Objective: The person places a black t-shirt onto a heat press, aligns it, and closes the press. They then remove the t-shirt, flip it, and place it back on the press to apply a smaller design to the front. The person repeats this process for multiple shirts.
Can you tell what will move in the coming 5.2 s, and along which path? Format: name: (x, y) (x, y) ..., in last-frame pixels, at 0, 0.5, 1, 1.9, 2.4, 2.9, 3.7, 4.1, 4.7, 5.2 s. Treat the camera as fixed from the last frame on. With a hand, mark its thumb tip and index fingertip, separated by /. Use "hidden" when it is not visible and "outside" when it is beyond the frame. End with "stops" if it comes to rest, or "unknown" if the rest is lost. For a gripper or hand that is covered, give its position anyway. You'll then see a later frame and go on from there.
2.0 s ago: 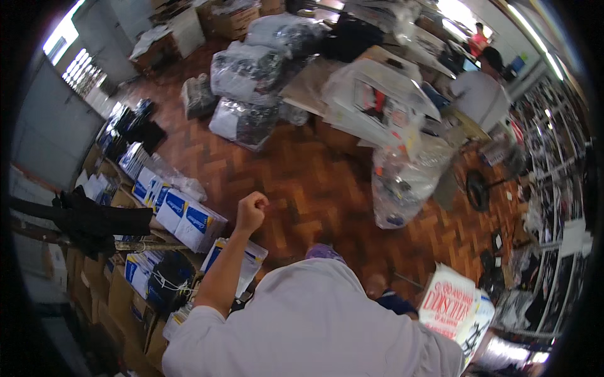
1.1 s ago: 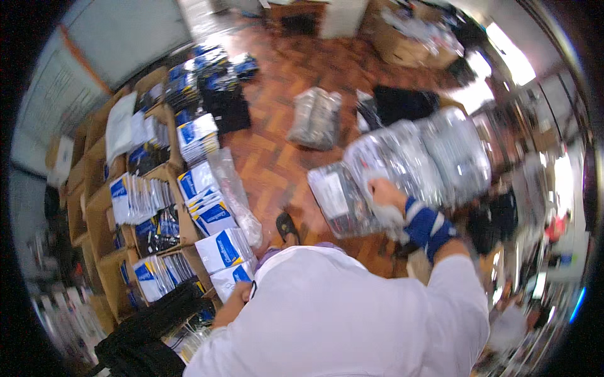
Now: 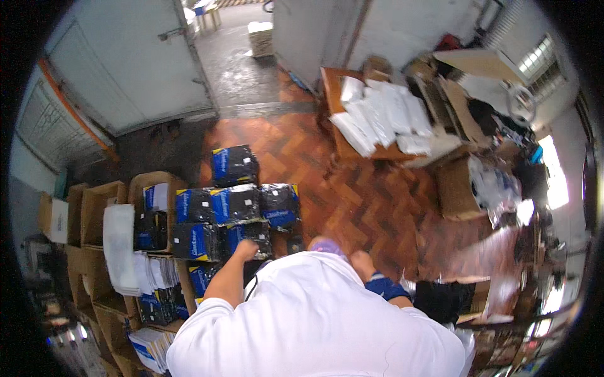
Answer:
left hand: (256, 253)/(251, 252) (230, 123)/(233, 124) (223, 92)/(223, 95) (205, 32)/(205, 34) (240, 1)/(239, 3) (280, 0)/(279, 0) (359, 6)/(358, 7) (396, 17)/(397, 18) (431, 33)/(431, 34) (457, 51)/(460, 55)
right hand: (352, 256)/(352, 258) (331, 170)/(333, 171) (273, 48)/(272, 50) outside outside (291, 1)/(291, 3) outside (384, 8)/(384, 10) (421, 24)/(421, 25) (440, 37)/(442, 38)

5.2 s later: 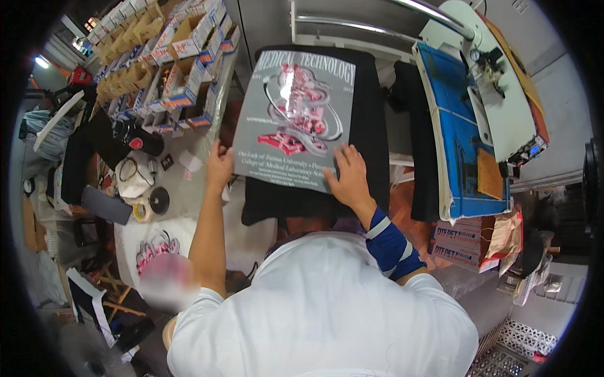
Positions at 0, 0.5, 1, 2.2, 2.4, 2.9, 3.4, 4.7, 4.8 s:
printed transfer film: (295, 118) (308, 124) (314, 115) (314, 108) (315, 109) (315, 118) stops
left hand: (231, 152)/(221, 141) (261, 180)/(257, 161) (267, 163)/(268, 146) (265, 127)/(265, 115) (270, 133)/(269, 117) (279, 110)/(281, 100) (312, 71)/(315, 66) (278, 101)/(279, 96) (259, 136)/(261, 130)
right hand: (328, 172)/(337, 152) (352, 186)/(359, 161) (355, 167)/(363, 149) (360, 127)/(362, 116) (355, 133)/(360, 119) (355, 133)/(360, 119) (354, 133)/(359, 119) (370, 137)/(372, 131) (371, 155)/(374, 148)

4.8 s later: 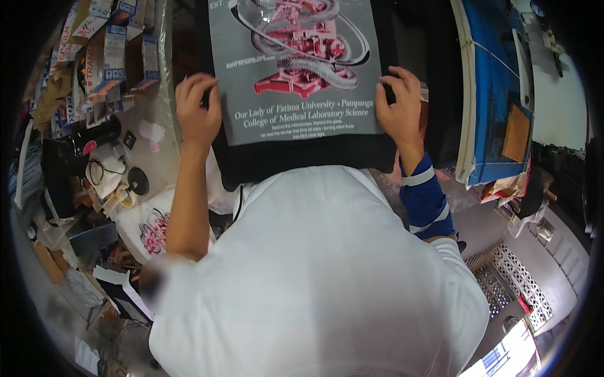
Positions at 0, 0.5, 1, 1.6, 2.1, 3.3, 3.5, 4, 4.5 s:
printed transfer film: (294, 42) (295, 68) (301, 71) (302, 48) (291, 47) (290, 34) (294, 33) stops
black t-shirt: (297, 75) (297, 75) (297, 75) (297, 62) (297, 62) (287, 61) (289, 63) (299, 59) (293, 57)
left hand: (217, 84)/(218, 75) (234, 121)/(227, 111) (233, 120)/(227, 109) (201, 100)/(210, 98) (184, 129)/(181, 114) (158, 30)/(175, 22) (161, 20)/(173, 15) (163, 17)/(171, 12) (158, 18)/(168, 12)
right hand: (379, 85)/(383, 76) (369, 103)/(376, 89) (367, 101)/(375, 88) (398, 80)/(386, 82) (419, 98)/(412, 91) outside outside outside outside

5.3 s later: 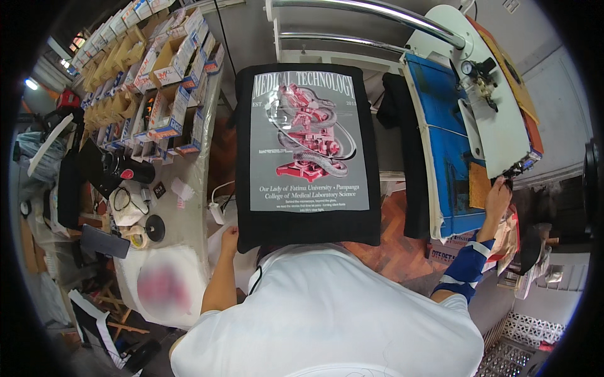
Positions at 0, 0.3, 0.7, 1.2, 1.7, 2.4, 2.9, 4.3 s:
black t-shirt: (409, 156) (409, 156) (409, 156) (409, 156) (409, 156) (447, 151) (433, 207) (443, 274)
blue and white heat press head: (467, 127) (449, 129) (390, 149) (314, 153) (324, 161) (360, 137) stops
left hand: (240, 229)/(241, 229) (249, 251)/(251, 250) (244, 271)/(247, 271) (253, 285)/(255, 287) (293, 270)/(294, 268) (424, 193)/(430, 187) (475, 221)/(472, 207) (428, 326)/(419, 327)
right hand: (501, 176)/(499, 182) (479, 168)/(477, 175) (402, 180)/(451, 160) (296, 184)/(347, 142) (338, 201)/(368, 166) (464, 207)/(467, 196) (526, 219)/(510, 223) (517, 268)/(519, 265)

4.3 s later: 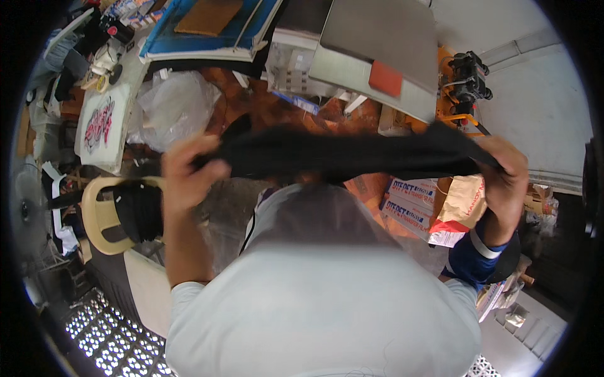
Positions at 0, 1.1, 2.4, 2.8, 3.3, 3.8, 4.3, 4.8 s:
black t-shirt: (340, 156) (351, 93) (455, 104) (411, 90) (409, 53) (392, 16) (363, 53) (370, 56)
left hand: (233, 161)/(222, 157) (187, 62)/(184, 56) (373, 103)/(376, 98) (305, 69)/(328, 49) (265, 5)/outside outside outside outside
right hand: (473, 167)/(474, 150) (488, 144)/(490, 136) (535, 118)/(536, 119) (502, 133)/(506, 135) (513, 134)/(514, 135) (501, 24)/(503, 27) (442, 22)/(439, 25) (400, 9)/(401, 8)

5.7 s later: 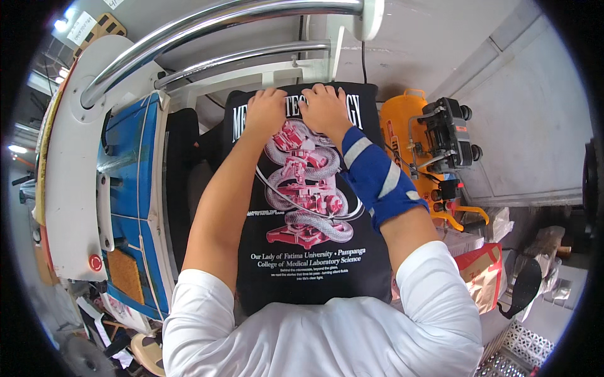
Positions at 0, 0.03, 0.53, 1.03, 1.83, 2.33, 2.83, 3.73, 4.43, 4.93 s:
printed transfer film: hidden hidden hidden hidden hidden hidden hidden (148, 184) (156, 178) (120, 190)
black t-shirt: (179, 174) (179, 174) (179, 174) (179, 174) (179, 174) (179, 174) (179, 174) (179, 174) (163, 205) (141, 174)
black t-shirt: (304, 193) (302, 193) (313, 175) (322, 171) (302, 177) (306, 176) (304, 149) (304, 149) (304, 149) hidden
blue and white heat press head: (104, 198) (104, 198) (104, 198) (104, 198) (104, 198) (104, 198) (143, 233) (207, 221) (124, 323) (124, 323)
left hand: (285, 101)/(284, 94) (281, 102)/(279, 93) (239, 233)/(230, 220) (232, 245)/(232, 242) (169, 327)/(158, 321) (107, 255)/(94, 254) (134, 262)/(121, 259) (150, 287)/(150, 280) (125, 253)/(127, 253) (102, 307)/(99, 297)
right hand: (301, 107)/(307, 91) (303, 106)/(310, 90) (389, 229)/(397, 222) (400, 235)/(404, 239) (282, 101)/(299, 85) (318, 268)/(316, 250) (313, 287)/(314, 269) (389, 211)/(434, 191) (223, 236)/(231, 223) (76, 229)/(81, 203)

